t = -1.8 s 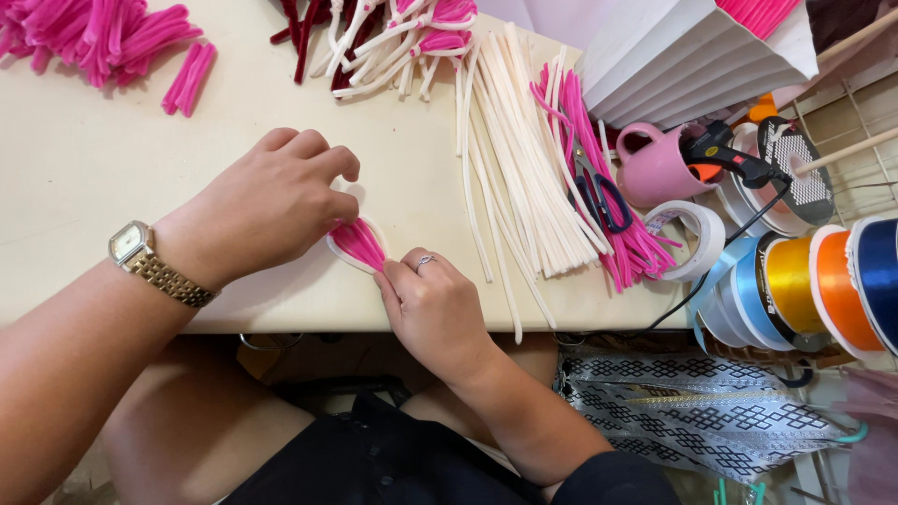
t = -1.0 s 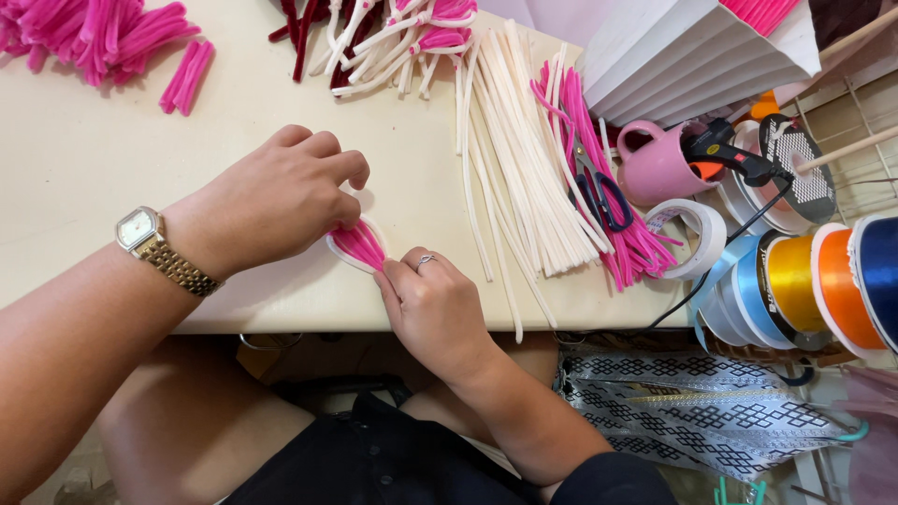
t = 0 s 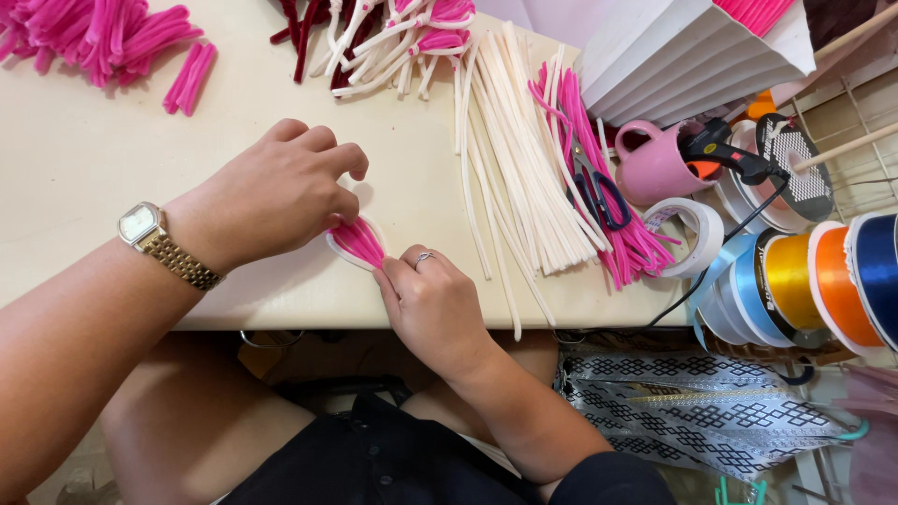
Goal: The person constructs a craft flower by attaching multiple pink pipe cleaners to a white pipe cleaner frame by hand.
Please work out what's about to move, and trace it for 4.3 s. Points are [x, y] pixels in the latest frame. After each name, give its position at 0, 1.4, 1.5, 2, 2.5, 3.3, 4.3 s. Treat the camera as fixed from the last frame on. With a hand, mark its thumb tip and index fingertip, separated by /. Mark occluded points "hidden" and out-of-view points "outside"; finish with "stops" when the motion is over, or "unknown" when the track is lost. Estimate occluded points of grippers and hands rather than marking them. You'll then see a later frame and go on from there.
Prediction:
pink and white pipe cleaner petal: [358, 243] [354, 237] [354, 239] [351, 240] [351, 240] [353, 239] [331, 299]
left hand: [342, 207]/[337, 218] [392, 323]/[387, 238] [395, 322]/[385, 237] [426, 321]/[381, 226] [422, 322]/[379, 228] [333, 303]/[308, 242] [380, 278]/[381, 319]
right hand: [379, 270]/[393, 279] [383, 264]/[388, 271] [387, 270]/[391, 258] [395, 261]/[397, 256] [392, 256]/[394, 249] [392, 253]/[391, 257] [386, 309]/[393, 303]

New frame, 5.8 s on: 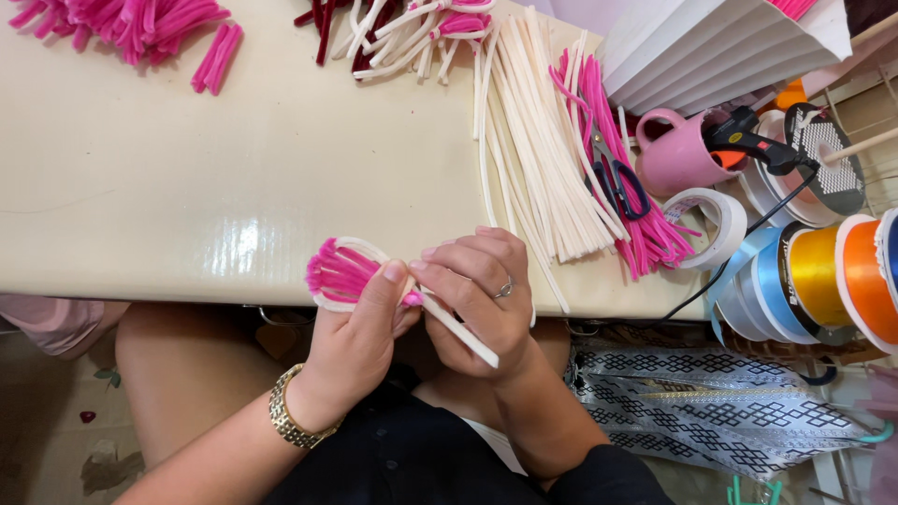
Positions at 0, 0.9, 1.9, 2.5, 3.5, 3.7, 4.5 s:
pink and white pipe cleaner petal: [354, 276] [400, 328] [389, 317] [381, 288] [392, 227] [383, 159] [385, 162]
left hand: [397, 261]/[403, 309] [428, 290]/[402, 310] [437, 290]/[420, 326] [422, 269]/[414, 312] [438, 213]/[408, 253] [412, 147]/[406, 201] [424, 155]/[418, 214]
right hand: [414, 305]/[413, 269] [432, 281]/[420, 296] [442, 296]/[444, 302] [432, 295]/[437, 273] [440, 209]/[451, 214] [442, 166]/[435, 163] [435, 203]/[441, 191]

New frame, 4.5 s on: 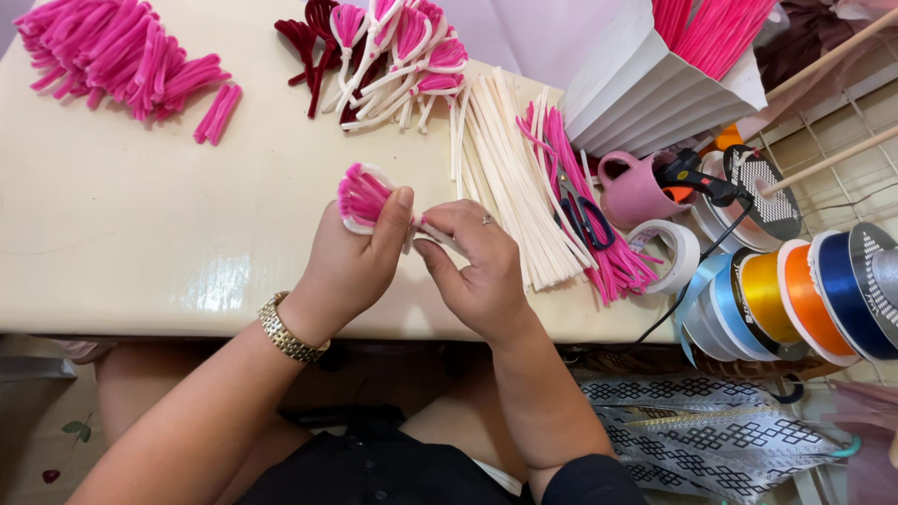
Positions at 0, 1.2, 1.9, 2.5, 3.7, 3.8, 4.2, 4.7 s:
pink and white pipe cleaner petal: [370, 199] [412, 301] [384, 263] [394, 280] [375, 231] [376, 229] [376, 225] [382, 237]
left hand: [405, 192]/[401, 244] [447, 265]/[423, 279] [434, 239]/[407, 277] [417, 250]/[394, 261] [414, 213]/[412, 262] [417, 214]/[411, 263] [408, 215]/[405, 255] [416, 216]/[409, 263]
right hand: [416, 234]/[421, 224] [447, 229]/[460, 223] [432, 252]/[431, 244] [418, 249]/[412, 247] [411, 274]/[427, 236] [410, 275]/[426, 237] [414, 264]/[420, 242] [417, 265]/[425, 242]

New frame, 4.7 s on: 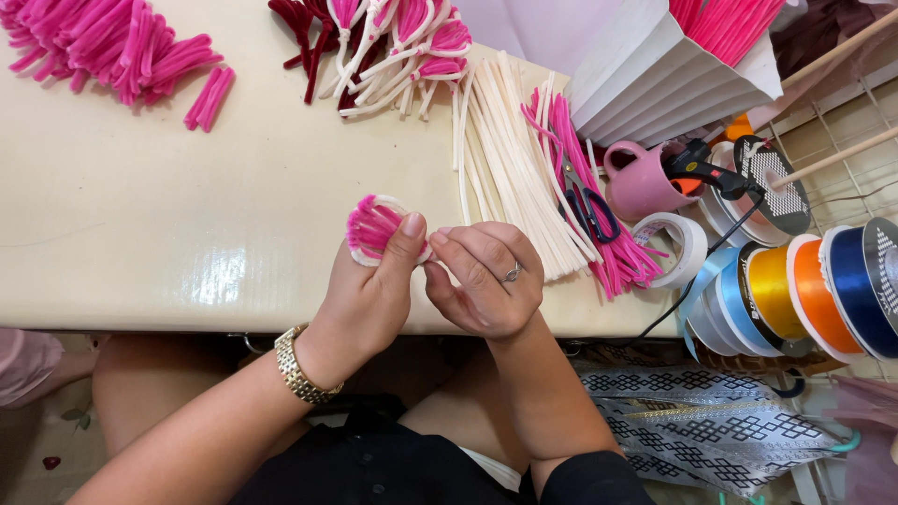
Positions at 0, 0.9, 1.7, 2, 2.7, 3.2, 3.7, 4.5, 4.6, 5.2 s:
pink and white pipe cleaner petal: [382, 231] [374, 251] [425, 168] [421, 119] [409, 117] [413, 127] stops
left hand: [418, 210]/[410, 259] [417, 225]/[412, 276] [438, 202]/[418, 205] [407, 148]/[407, 167] [408, 152]/[406, 180] [408, 160]/[408, 183] stops
right hand: [419, 262]/[427, 237] [425, 265]/[427, 246] [437, 202]/[434, 206] [462, 108]/[457, 88] [400, 86]/[399, 87] [403, 103]/[401, 103] [413, 115]/[400, 107] [404, 123]/[398, 116] [406, 121]/[401, 117] [405, 110]/[396, 104]

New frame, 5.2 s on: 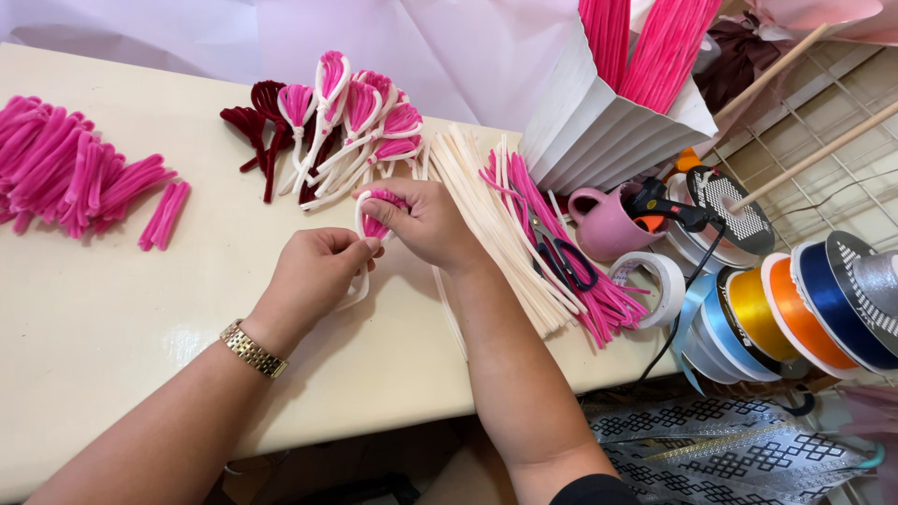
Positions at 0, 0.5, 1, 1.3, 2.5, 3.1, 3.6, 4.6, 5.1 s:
pink and white pipe cleaner petal: [376, 216] [366, 211] [366, 217] [369, 224] [361, 226] [364, 215] [375, 220] [378, 234] [374, 223]
left hand: [373, 248]/[378, 266] [366, 240]/[368, 262] [372, 248]/[376, 268] [374, 250]/[377, 269] [355, 226]/[360, 226] [373, 244]/[373, 266] [375, 254]/[375, 271] [377, 262]/[380, 278] [374, 256]/[377, 270]
right hand: [364, 200]/[355, 195] [355, 207]/[360, 211] [358, 198]/[365, 216] [356, 204]/[373, 218] [365, 217]/[362, 218] [366, 196]/[370, 208] [370, 192]/[377, 209] [367, 209]/[393, 222] [364, 203]/[399, 221]

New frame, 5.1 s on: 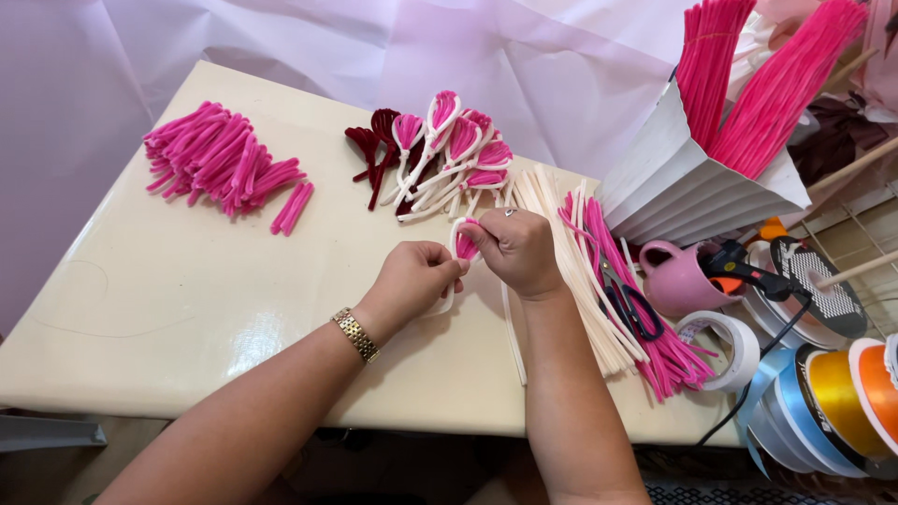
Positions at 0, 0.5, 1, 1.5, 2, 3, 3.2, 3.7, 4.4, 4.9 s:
pink and white pipe cleaner petal: [466, 241] [468, 242] [470, 239] [473, 244] [441, 207] [473, 222] [480, 224] [482, 236] [479, 236] [478, 243]
left hand: [459, 270]/[459, 284] [461, 269]/[462, 282] [462, 269]/[461, 283] [467, 269]/[462, 287] [432, 227]/[449, 235] [460, 238]/[461, 238] [465, 241]/[466, 244] [474, 255]/[468, 254] [471, 259]/[463, 263] [473, 265]/[467, 268]
right hand: [463, 223]/[488, 243] [467, 229]/[496, 245] [482, 217]/[489, 242] [465, 217]/[472, 238] [508, 196]/[478, 205] [466, 244]/[464, 187] [468, 236]/[470, 196] [485, 218]/[456, 207] [491, 197]/[461, 207] [476, 206]/[462, 218]

